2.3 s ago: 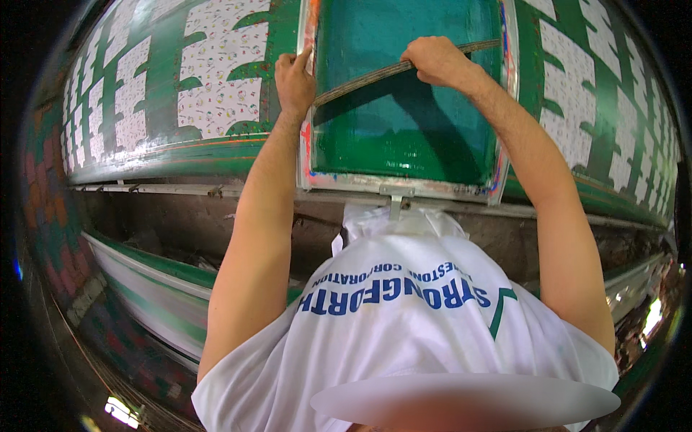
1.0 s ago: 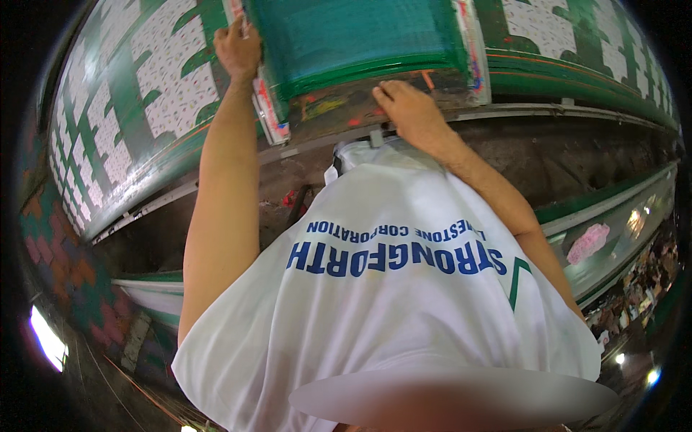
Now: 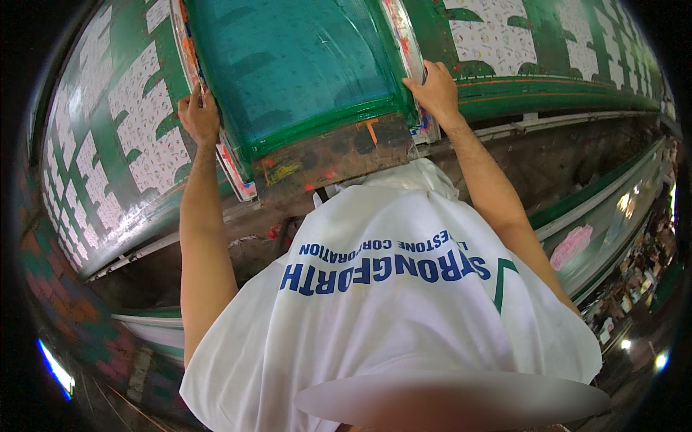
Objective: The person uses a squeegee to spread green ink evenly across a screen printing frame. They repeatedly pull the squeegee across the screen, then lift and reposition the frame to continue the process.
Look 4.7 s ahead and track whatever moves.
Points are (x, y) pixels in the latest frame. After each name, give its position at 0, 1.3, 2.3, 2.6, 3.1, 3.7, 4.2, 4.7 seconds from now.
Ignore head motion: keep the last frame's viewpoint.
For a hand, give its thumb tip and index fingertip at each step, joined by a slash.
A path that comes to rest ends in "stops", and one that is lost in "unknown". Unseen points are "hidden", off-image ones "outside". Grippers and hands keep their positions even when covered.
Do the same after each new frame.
metal screen printing frame with green mesh: (297, 59) (457, 14) (479, 35) (471, 39) (475, 25) (474, 17) stops
paint-stained wooden squeegee: (333, 154) (484, 115) (499, 113) (505, 113) (505, 105) outside outside outside
left hand: (209, 91)/(198, 81) (361, 18)/(352, 3) (390, 21)/(379, 7) (396, 22)/(386, 7) (400, 18)/(394, 6) (400, 19)/(394, 9) (398, 23)/(393, 11) (397, 25)/(394, 10)
right hand: (406, 80)/(423, 65) (532, 66)/(537, 58) (541, 69)/(546, 59) (529, 115)/(527, 96) (522, 115)/(512, 96) outside outside outside

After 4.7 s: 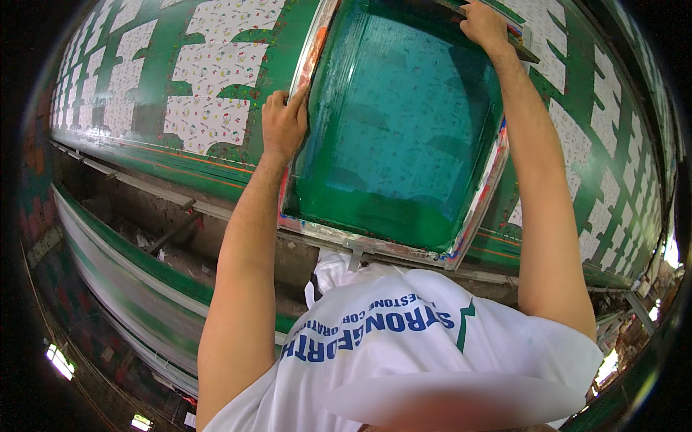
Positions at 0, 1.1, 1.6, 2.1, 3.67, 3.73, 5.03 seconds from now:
metal screen printing frame with green mesh: (398, 121) (404, 144) (400, 142) (394, 132) (529, 191) stops
paint-stained wooden squeegee: (463, 15) (383, 220) (382, 235) (365, 224) (499, 267) (501, 267) (514, 263)
left hand: (303, 102)/(307, 85) (315, 89)/(314, 76) (311, 90)/(308, 73) (303, 91)/(301, 75) (474, 146)/(477, 132) (478, 148)/(480, 133) (494, 155)/(497, 142)
right hand: (463, 19)/(460, 11) (396, 226)/(391, 209) (391, 240)/(388, 222) (398, 258)/(405, 234) (548, 244)/(556, 236) (549, 245)/(558, 236) (521, 275)/(521, 262)

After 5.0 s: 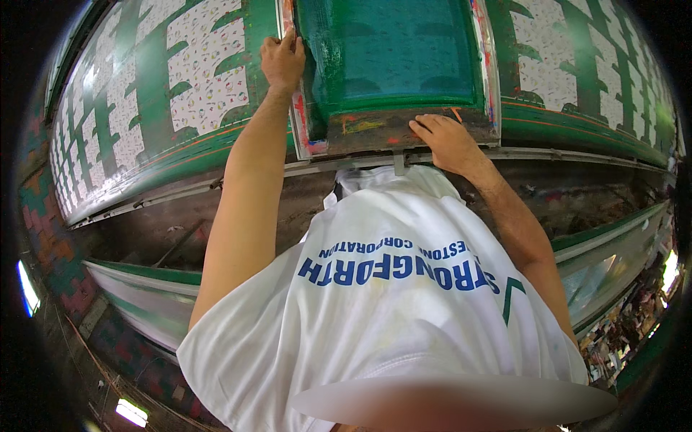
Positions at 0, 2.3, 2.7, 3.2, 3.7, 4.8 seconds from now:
metal screen printing frame with green mesh: (389, 45) (391, 48) (390, 51) (386, 45) (392, 44) (476, 33)
paint-stained wooden squeegee: (408, 130) (407, 100) (409, 112) (408, 138) (403, 141) (486, 133)
left hand: (299, 40)/(294, 29) (295, 41)/(292, 31) (301, 37)/(293, 26) (294, 40)/(287, 28) (287, 43)/(281, 32) (368, 17)/(364, 3)
right hand: (434, 143)/(414, 124) (421, 96)/(408, 85) (425, 121)/(413, 103) (423, 153)/(407, 131) (483, 96)/(494, 86) (545, 97)/(553, 87)

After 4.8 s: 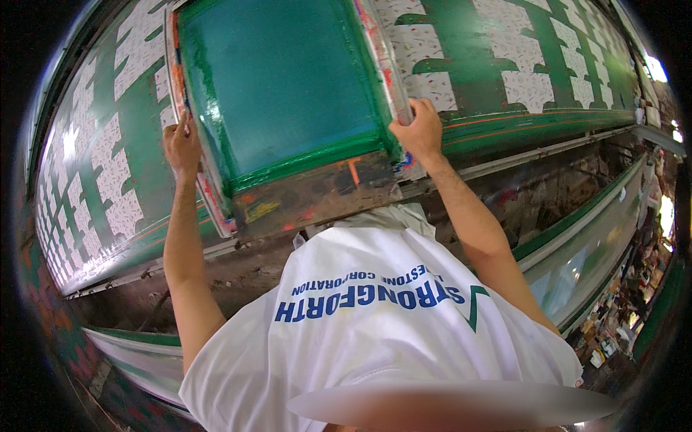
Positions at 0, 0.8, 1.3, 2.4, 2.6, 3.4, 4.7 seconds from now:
metal screen printing frame with green mesh: (281, 92) (385, 79) (387, 79) (380, 65) (377, 61) (377, 71) (387, 89)
paint-stained wooden squeegee: (317, 197) (412, 174) (410, 171) (408, 151) (395, 105) outside (411, 149)
left hand: (192, 122)/(186, 110) (278, 90)/(272, 77) (286, 90)/(281, 78) (295, 82)/(287, 71) (292, 85)/(285, 79) (286, 92)/(282, 94) (289, 78)/(274, 77)
right hand: (397, 121)/(409, 101) (472, 115)/(479, 101) (470, 117)/(480, 101) (426, 156)/(416, 137) (412, 111)/(399, 93) outside (424, 148)/(415, 139)

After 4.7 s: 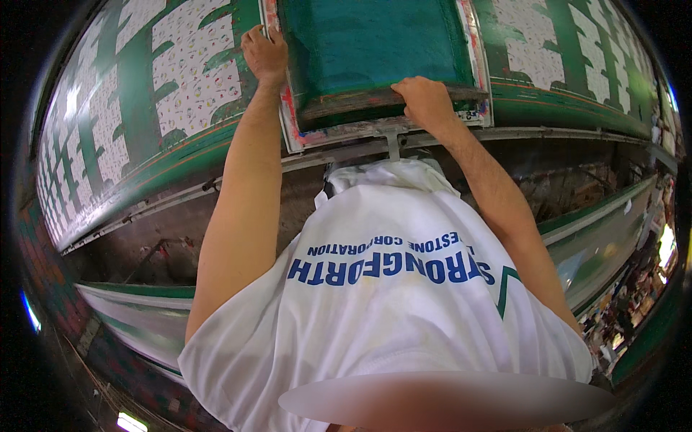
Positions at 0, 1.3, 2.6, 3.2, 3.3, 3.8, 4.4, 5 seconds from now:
metal screen printing frame with green mesh: (376, 41) (370, 26) (508, 30) (519, 41) (517, 42) (511, 50) (519, 39) (515, 30)
paint-stained wooden squeegee: (394, 100) (392, 127) (519, 114) (527, 121) (526, 120) (538, 118) (536, 110) (510, 2)
left hand: (275, 26)/(261, 26) (268, 38)/(258, 29) (425, 8)/outside (446, 17)/(438, 3) (447, 17)/(439, 5) (459, 13)/(448, 6) (459, 14)/(452, 7) (455, 22)/(456, 7)
right hand: (409, 100)/(399, 91) (465, 80)/(478, 68) (561, 86)/(564, 77) (562, 93)/(566, 84) (560, 93)/(566, 84) (551, 126)/(551, 116) (547, 115)/(543, 99) (522, 8)/outside

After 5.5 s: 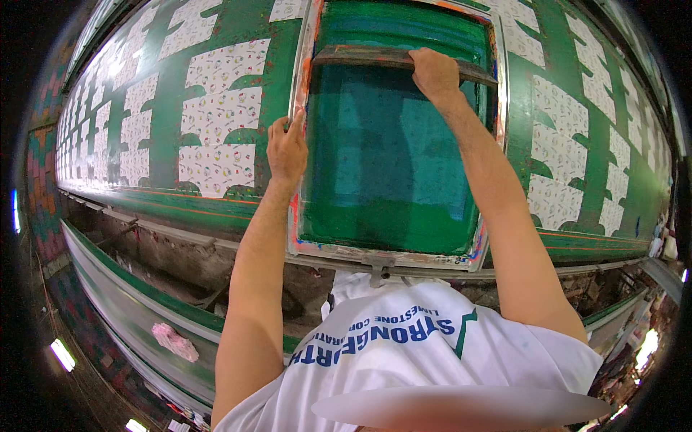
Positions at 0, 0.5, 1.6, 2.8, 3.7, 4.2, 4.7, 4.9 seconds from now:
metal screen printing frame with green mesh: (395, 132) (395, 127) (391, 150) (394, 146) (404, 139) (452, 130) (539, 165) (545, 174)
paint-stained wooden squeegee: (407, 60) (416, 17) (426, 145) (397, 248) (392, 250) (432, 249) (521, 257) (528, 260)
left hand: (297, 130)/(301, 112) (294, 133)/(299, 114) (300, 119)/(305, 103) (303, 113)/(300, 98) (297, 118)/(295, 103) (327, 102)/(326, 84) (468, 132)/(471, 115) (484, 142)/(485, 126)
right hand: (415, 62)/(416, 56) (428, 20)/(422, 11) (431, 155)/(433, 153) (406, 254)/(405, 239) (477, 212)/(492, 201) (519, 211)/(533, 199) (568, 223)/(577, 215) (572, 226)/(580, 216)

